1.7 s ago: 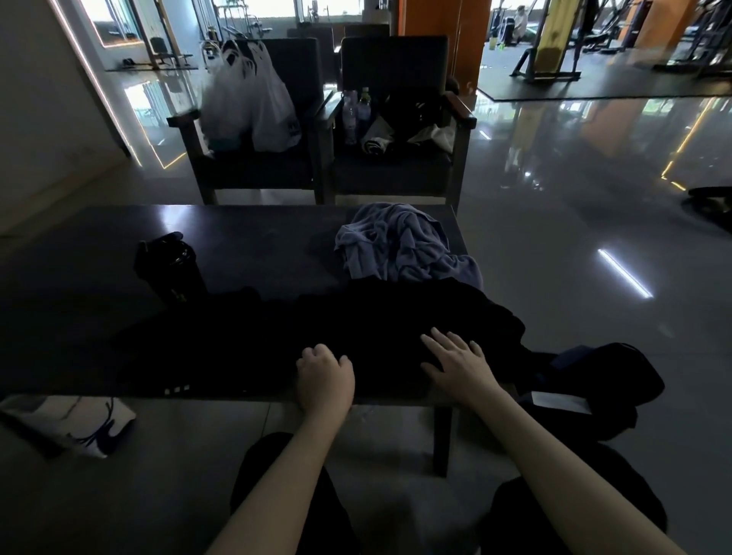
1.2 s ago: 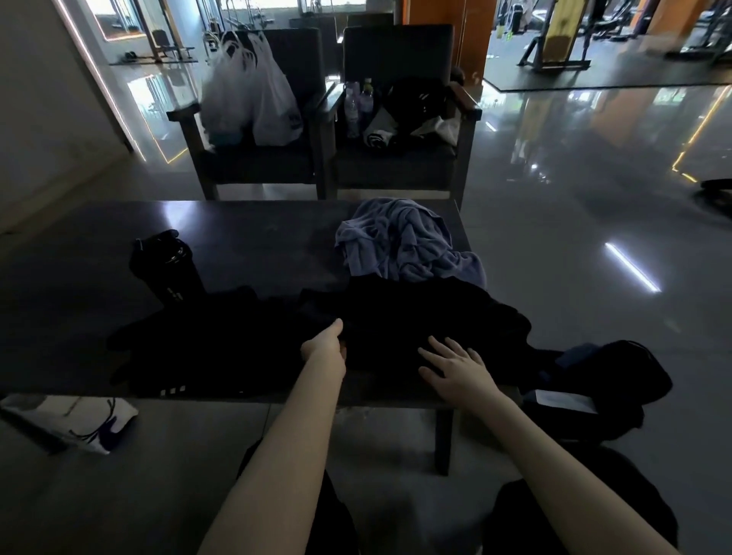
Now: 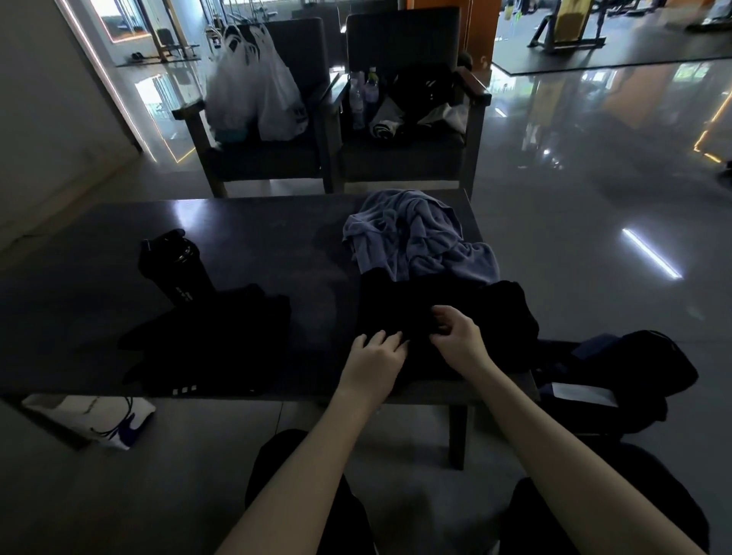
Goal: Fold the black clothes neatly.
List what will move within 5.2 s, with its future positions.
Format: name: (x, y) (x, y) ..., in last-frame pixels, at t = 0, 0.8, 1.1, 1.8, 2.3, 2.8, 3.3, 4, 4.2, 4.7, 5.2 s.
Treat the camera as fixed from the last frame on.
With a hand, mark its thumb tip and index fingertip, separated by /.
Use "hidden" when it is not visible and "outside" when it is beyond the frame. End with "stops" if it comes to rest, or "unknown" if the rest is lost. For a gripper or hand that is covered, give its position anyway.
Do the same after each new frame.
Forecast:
plain black garment: (440, 320) (440, 323) (430, 321) (406, 327) (416, 332) (417, 331) (429, 334) (430, 333) (427, 334) (399, 339) (389, 344)
left hand: (388, 377)/(406, 349) (430, 356)/(416, 332) (412, 351)/(395, 325) (390, 351)/(380, 321) (407, 357)/(401, 323) (409, 358)/(406, 321) (430, 331)/(428, 300) (431, 341)/(426, 320) (420, 343)/(414, 316) (393, 359)/(375, 331) (364, 361)/(362, 311)
right hand: (430, 335)/(430, 310) (505, 331)/(520, 359) (501, 317)/(506, 317) (447, 353)/(430, 332) (486, 358)/(461, 329) (460, 358)/(450, 318) (501, 351)/(484, 329) (452, 331)/(482, 337) (458, 346)/(469, 333) (436, 366)/(430, 344) (411, 405)/(417, 368)

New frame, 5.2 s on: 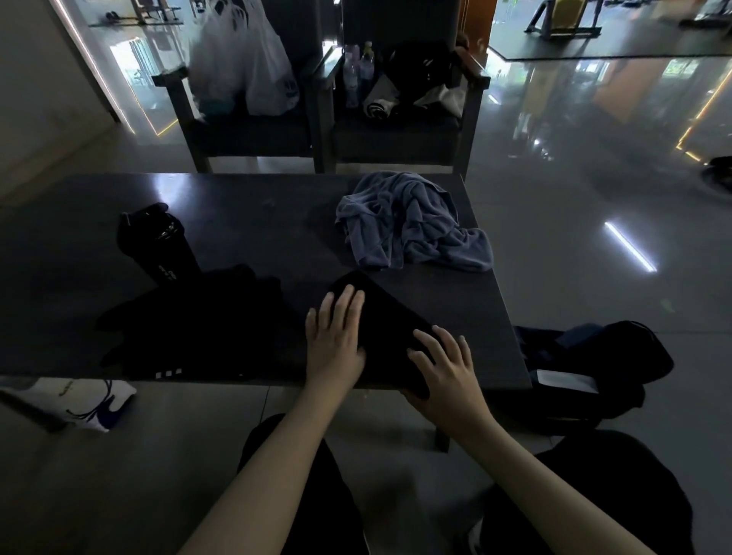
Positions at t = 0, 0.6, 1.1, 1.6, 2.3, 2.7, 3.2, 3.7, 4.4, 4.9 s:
plain black garment: (383, 330) (404, 336) (409, 338) (419, 333) (421, 340) (419, 342) (408, 341) (335, 283) (179, 274) (210, 284)
left hand: (357, 346)/(356, 295) (388, 367)/(374, 331) (365, 370)/(374, 365) (386, 354)/(386, 339) (416, 327)/(404, 300) (413, 338)/(385, 302) (396, 363)/(372, 311) (281, 335)/(275, 288) (116, 275)/(116, 232) (173, 301)/(170, 247)
right hand: (404, 391)/(411, 355) (447, 352)/(445, 338) (450, 384)/(448, 353) (457, 365)/(465, 352) (436, 320)/(434, 296) (445, 325)/(449, 298) (430, 324)/(461, 307) (356, 262)/(383, 236) (194, 231)/(232, 237) (220, 243)/(267, 240)

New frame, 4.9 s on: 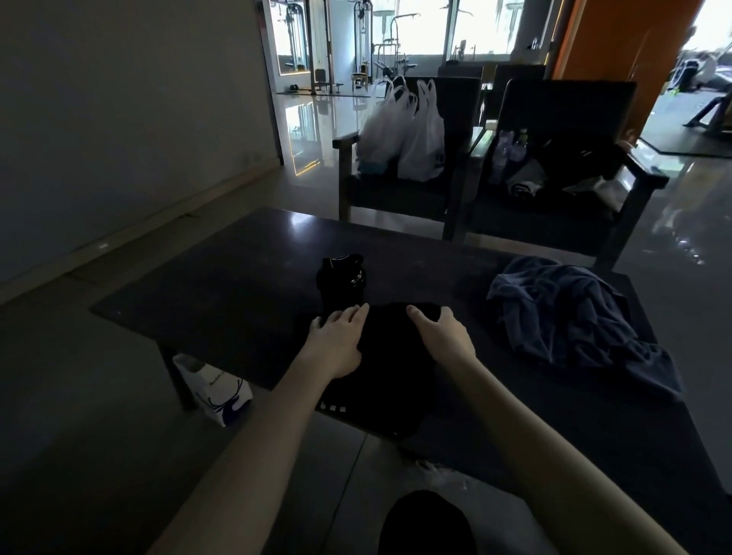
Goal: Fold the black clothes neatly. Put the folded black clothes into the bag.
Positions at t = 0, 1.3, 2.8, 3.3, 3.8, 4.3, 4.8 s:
plain black garment: (389, 338) (367, 319) (669, 363) outside outside outside outside
left hand: (358, 345)/(366, 296) (372, 353)/(333, 299) (613, 389)/(623, 333) outside outside outside outside/(725, 539)
right hand: (411, 304)/(442, 308) (391, 322)/(383, 322) (657, 352)/(693, 348) outside outside outside outside

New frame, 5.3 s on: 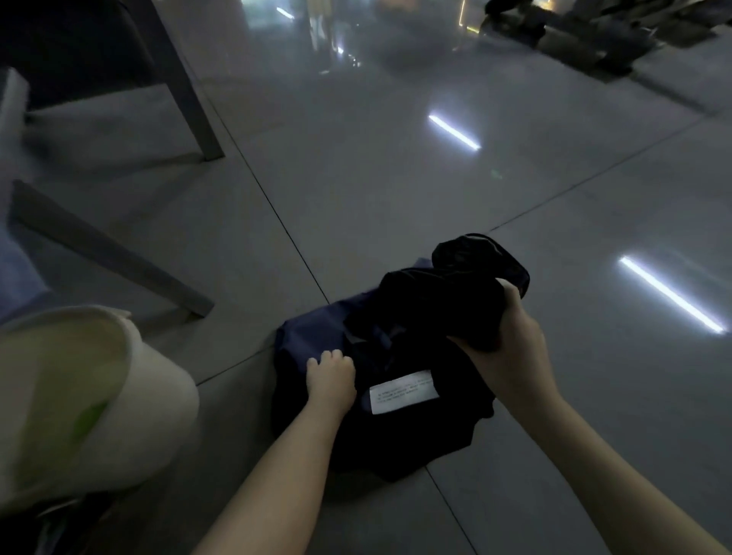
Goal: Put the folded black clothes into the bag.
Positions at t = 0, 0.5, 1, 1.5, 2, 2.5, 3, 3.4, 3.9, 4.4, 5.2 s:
plain black garment: (446, 320) (433, 331) (398, 370) (369, 362) (370, 375) (364, 357) (365, 371) (372, 373) (378, 383) (373, 371) hidden
navy duffel bag: (387, 378) (392, 377) (398, 359) (394, 357) (394, 361) (382, 355) (398, 361) (398, 363) (400, 362) (398, 353) (398, 362)
left hand: (347, 379)/(343, 363) (325, 344)/(328, 343) (309, 312)/(309, 315) (323, 303)/(334, 298) (369, 266)/(368, 274) (309, 152)/(314, 165) (338, 285)/(347, 252) (357, 325)/(367, 302) (350, 322)/(354, 315) (333, 295)/(343, 298) (342, 277)/(338, 277)
right hand: (446, 331)/(482, 284) (451, 353)/(450, 306) (429, 416)/(433, 359) (395, 355)/(382, 312) (406, 403)/(390, 352) (391, 358)/(379, 315) (401, 373)/(384, 333) (411, 399)/(396, 352) (424, 405)/(407, 356) (408, 408)/(404, 353) (383, 375)/(392, 341)

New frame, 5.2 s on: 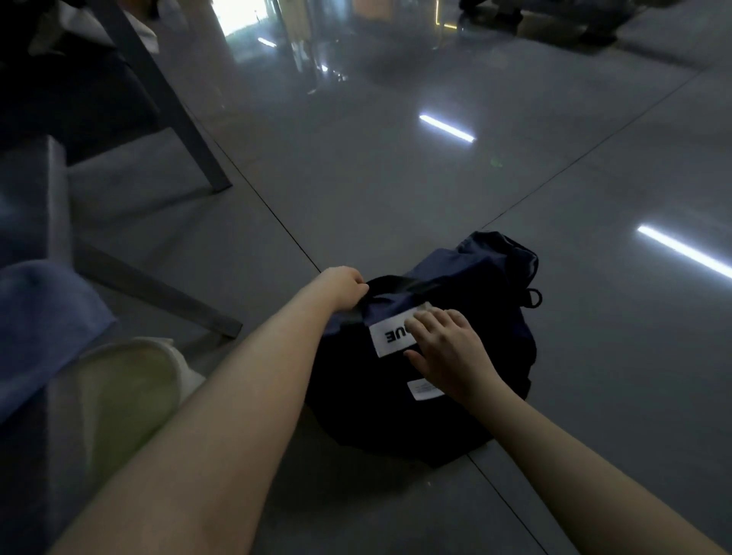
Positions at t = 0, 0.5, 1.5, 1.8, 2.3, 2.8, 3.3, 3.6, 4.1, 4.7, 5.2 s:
navy duffel bag: (426, 352) (426, 426) stops
left hand: (362, 281)/(358, 282) (306, 301)/(302, 307) unknown
right hand: (413, 367)/(418, 333) (350, 389)/(352, 338) unknown

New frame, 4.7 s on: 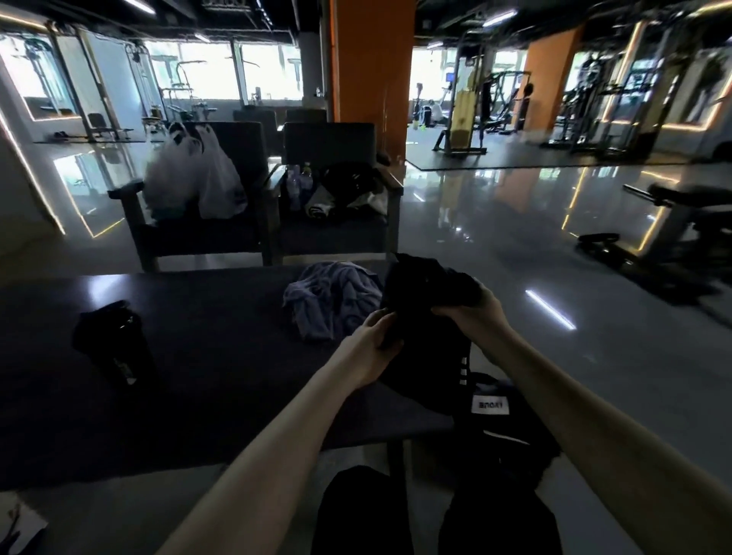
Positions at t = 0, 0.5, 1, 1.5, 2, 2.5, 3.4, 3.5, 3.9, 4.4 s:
black garment with three white marks: (429, 332) (551, 346) (551, 382) (528, 388) (521, 401) (502, 389) (477, 368) (476, 367) hidden hidden
navy duffel bag: (506, 433) (506, 433) (506, 433) (487, 413) (485, 416) (498, 399) (492, 394) (492, 394) (496, 397) (498, 382)
left hand: (399, 341)/(396, 310) (517, 361)/(518, 341) (485, 395)/(486, 390) (471, 410)/(475, 394) (458, 395)/(462, 383) (461, 362)/(459, 365) (465, 348)/(463, 350) (464, 349)/(462, 350) (466, 363)/(460, 362) (453, 339)/(448, 338)
right hand: (432, 305)/(446, 280) (547, 340)/(561, 327) (546, 385)/(561, 382) (534, 402)/(540, 390) (529, 419)/(534, 402) (522, 424)/(521, 398) (480, 391)/(487, 378) (475, 398)/(484, 378) (480, 396)/(489, 384) (468, 362)/(474, 355)

